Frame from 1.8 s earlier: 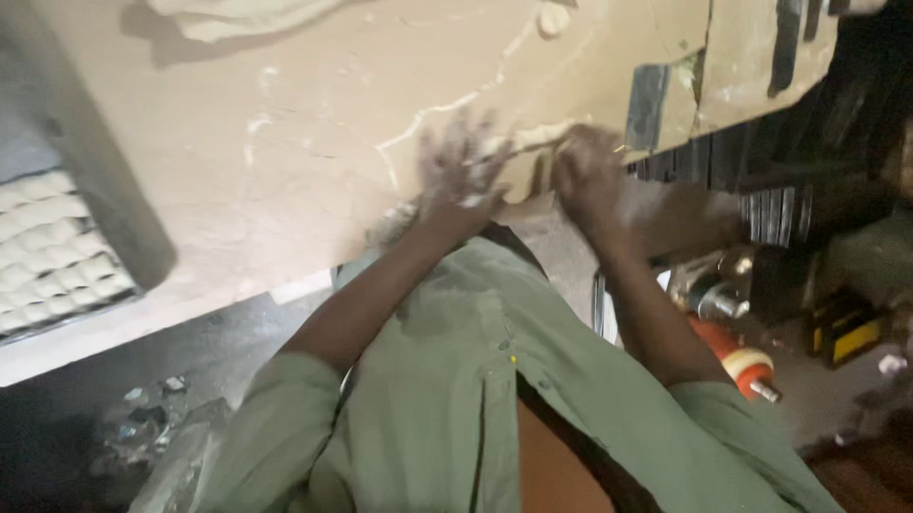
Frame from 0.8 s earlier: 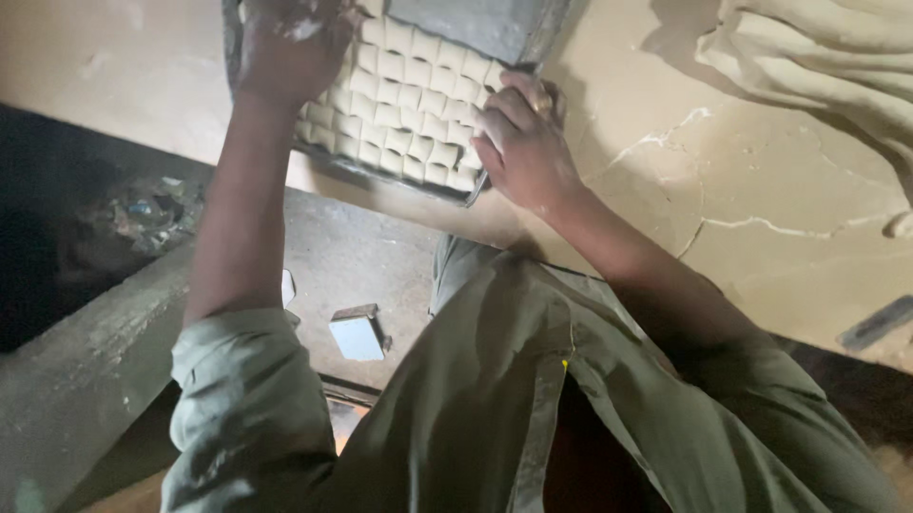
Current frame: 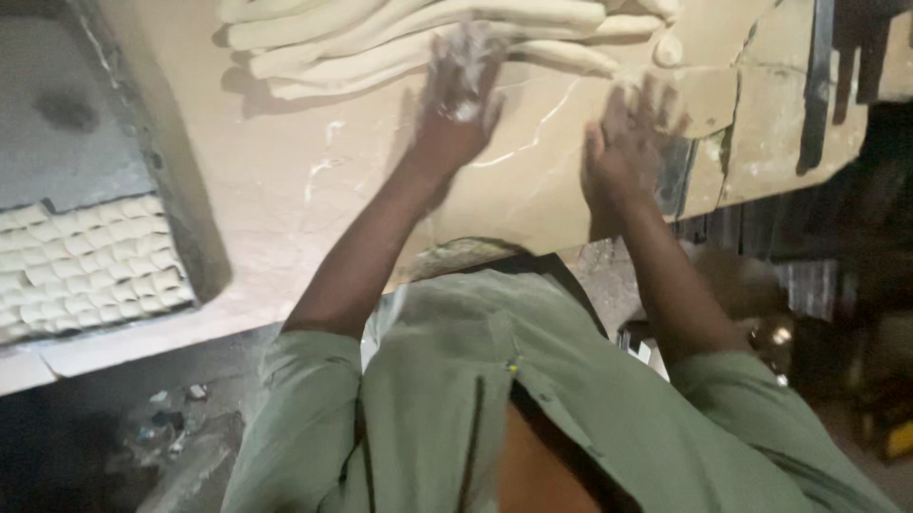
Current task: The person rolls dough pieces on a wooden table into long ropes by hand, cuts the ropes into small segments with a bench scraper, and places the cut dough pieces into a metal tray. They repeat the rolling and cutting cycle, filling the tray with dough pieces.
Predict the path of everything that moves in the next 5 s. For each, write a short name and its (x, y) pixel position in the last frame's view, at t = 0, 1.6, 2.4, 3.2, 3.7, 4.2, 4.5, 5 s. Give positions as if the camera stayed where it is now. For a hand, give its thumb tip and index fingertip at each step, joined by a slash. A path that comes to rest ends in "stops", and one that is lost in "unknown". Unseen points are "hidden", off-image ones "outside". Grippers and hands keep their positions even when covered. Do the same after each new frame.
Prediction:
long dough rope: (414, 63) (422, 74) (454, 142) (464, 136) (459, 198) (473, 220) (465, 180) (476, 216)
left hand: (500, 97)/(501, 44) (349, 66)/(321, 31) (474, 118)/(457, 70) (434, 111)/(396, 68) (452, 213)/(441, 165) (407, 273)/(400, 228) (354, 182)/(318, 144) (360, 265)/(320, 236)
right hand: (592, 130)/(619, 88) (494, 61)/(500, 35) (483, 103)/(479, 52) (528, 79)/(548, 38) (458, 194)/(477, 148) (512, 237)/(522, 197) (528, 145)/(545, 106) (533, 234)/(533, 189)

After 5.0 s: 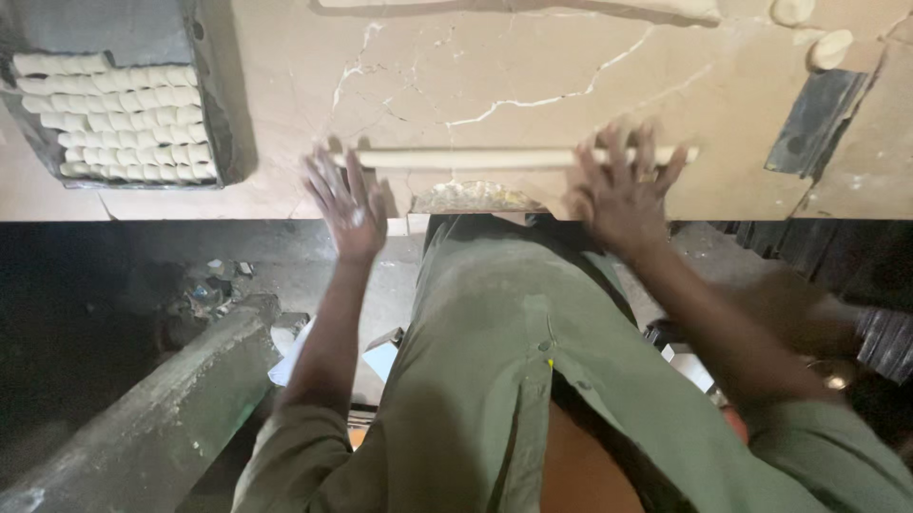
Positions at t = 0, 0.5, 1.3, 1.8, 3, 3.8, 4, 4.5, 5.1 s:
metal bench scraper: (815, 123) (815, 123) (815, 123) (815, 123) (817, 110) (349, 117) (376, 107) (429, 109) (457, 124)
long dough rope: (514, 158) (513, 61) (502, 77) (501, 154) (508, 146) (516, 128) (504, 127) (506, 127) (522, 127)
left hand: (382, 181)/(347, 141) (475, 25)/outside (405, 32)/outside (379, 183)/(347, 145) (496, 183)/(493, 138) (352, 136)/(345, 107) (359, 138)/(351, 100) (395, 141)/(391, 98) (441, 144)/(444, 107)
right hand: (570, 193)/(585, 143) outside (681, 29)/outside (622, 199)/(663, 151) (798, 135)/(862, 147) (385, 163)/(390, 110) (392, 147)/(397, 103) (431, 150)/(455, 95) (478, 156)/(498, 101)

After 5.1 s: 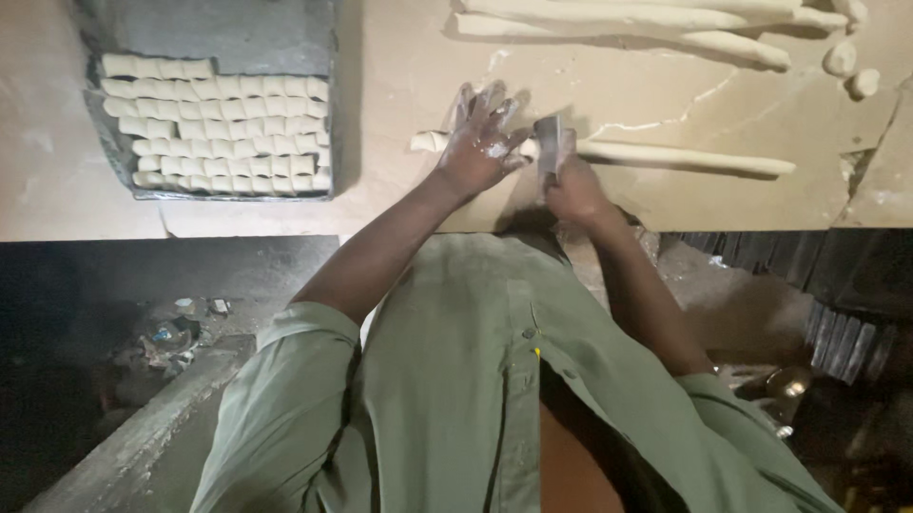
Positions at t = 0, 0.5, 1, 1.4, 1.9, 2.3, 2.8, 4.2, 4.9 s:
metal bench scraper: (548, 147) (590, 148) (637, 150) (696, 153) (732, 160) (754, 162) (801, 180) (836, 142) (762, 142)
long dough rope: (606, 151) (644, 152) (674, 151) (683, 149) (727, 149) (782, 150) (800, 154) (827, 78) (827, 78)
left hand: (523, 166)/(527, 133) (558, 167)/(561, 135) (600, 169)/(604, 136) (624, 174)/(629, 140) (664, 178)/(666, 144) (696, 181)/(704, 149) (725, 189)/(742, 149) (743, 158)/(752, 136) (772, 144)/(787, 117)
right hand: (561, 177)/(582, 128) (599, 169)/(620, 132) (640, 163)/(664, 141) (669, 179)/(688, 145) (698, 187)/(721, 167) (721, 188)/(750, 163) (762, 208)/(805, 177) (801, 147)/(839, 123) (741, 173)/(773, 151)

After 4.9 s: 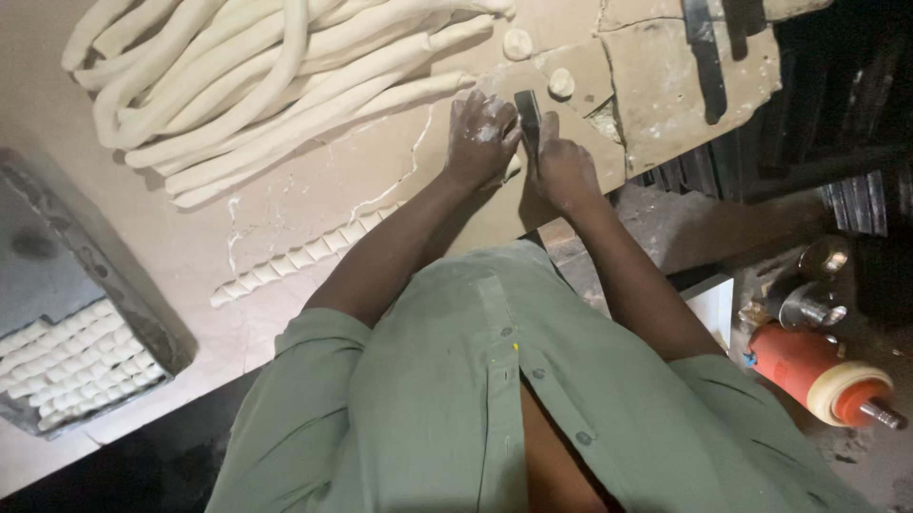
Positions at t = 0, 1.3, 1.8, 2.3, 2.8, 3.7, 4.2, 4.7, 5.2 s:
metal bench scraper: (528, 121) hidden hidden (572, 159) stops
long dough rope: (364, 228) (364, 228) (364, 228) (364, 228) (364, 228) (364, 228) (364, 228) (328, 243) (295, 235)
small dough lump: (518, 44) hidden (490, 106) (485, 111) (342, 196) (84, 350) hidden hidden hidden
small dough lump: (561, 83) (561, 83) (561, 83) (561, 83) (550, 68) (29, 378) hidden hidden hidden
left hand: (528, 125)/(520, 97) (512, 105)/(528, 65) (482, 113)/(482, 93) (459, 145)/(459, 124) (358, 209)/(357, 193) (88, 339)/(70, 326) (156, 346)/(141, 336) (209, 283)/(155, 273) (284, 251)/(270, 221)
right hand: (536, 151)/(554, 116) (546, 136)/(566, 91) (520, 126)/(527, 120) (488, 151)/(493, 110) (558, 83)/(562, 66) (142, 329)/(132, 309) (122, 305)/(121, 301) (341, 247)/(337, 226) (312, 239)/(302, 205)

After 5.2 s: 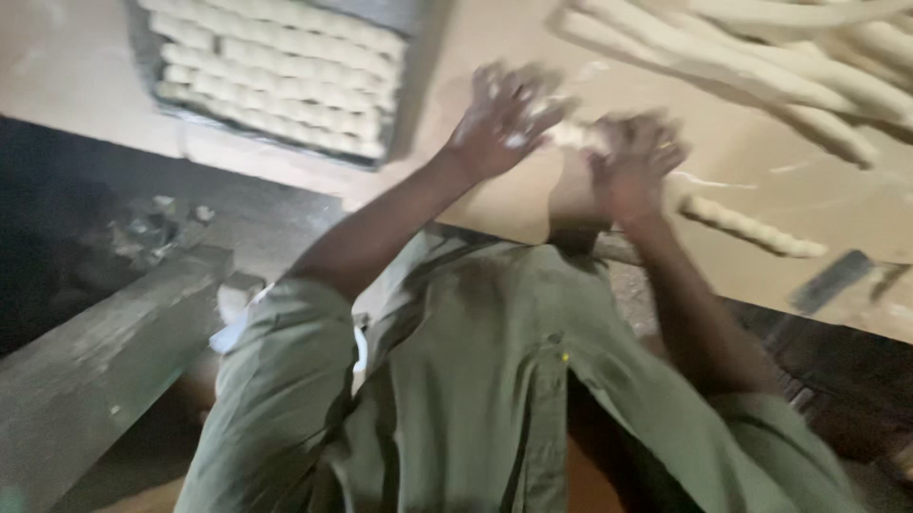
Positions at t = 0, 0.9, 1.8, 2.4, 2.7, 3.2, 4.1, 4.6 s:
long dough rope: (573, 135) outside stops
long dough rope: hidden hidden hidden hidden hidden (692, 83) (693, 137) (664, 197)
long dough rope: hidden hidden hidden hidden hidden (703, 66) (782, 127) (741, 181)
left hand: (544, 137)/(562, 101) outside (643, 190)/(664, 155) (372, 31)/outside (396, 11)/outside (542, 24)/outside (772, 176)/(795, 123) (674, 256)/(699, 213)
right hand: (584, 152)/(603, 115) (443, 60)/(446, 20) (651, 197)/(667, 171) outside (414, 63)/(438, 28) (679, 116)/(735, 71) (827, 144)/(856, 114) (708, 240)/(748, 203)

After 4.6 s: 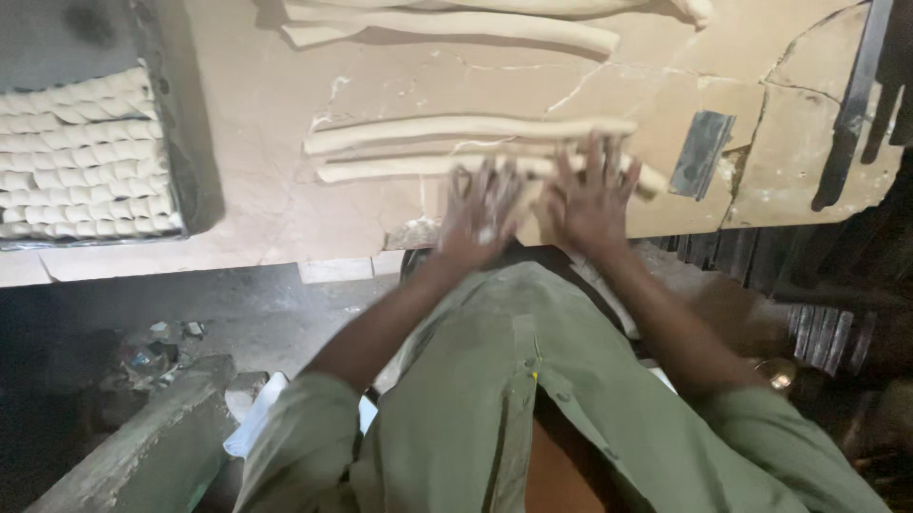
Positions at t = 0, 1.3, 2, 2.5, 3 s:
long dough rope: (492, 167) (475, 175) (481, 165) (481, 150) (481, 181)
long dough rope: (471, 127) (302, 81) stops
left hand: (518, 216)/(522, 169) (386, 210)/(388, 167) (329, 166)/(302, 123) (362, 113)/(291, 78) (357, 196)/(317, 152)
right hand: (544, 190)/(561, 143) (454, 209)/(460, 167) (475, 170)/(487, 124) (512, 123)/(531, 77) (597, 217)/(621, 181)

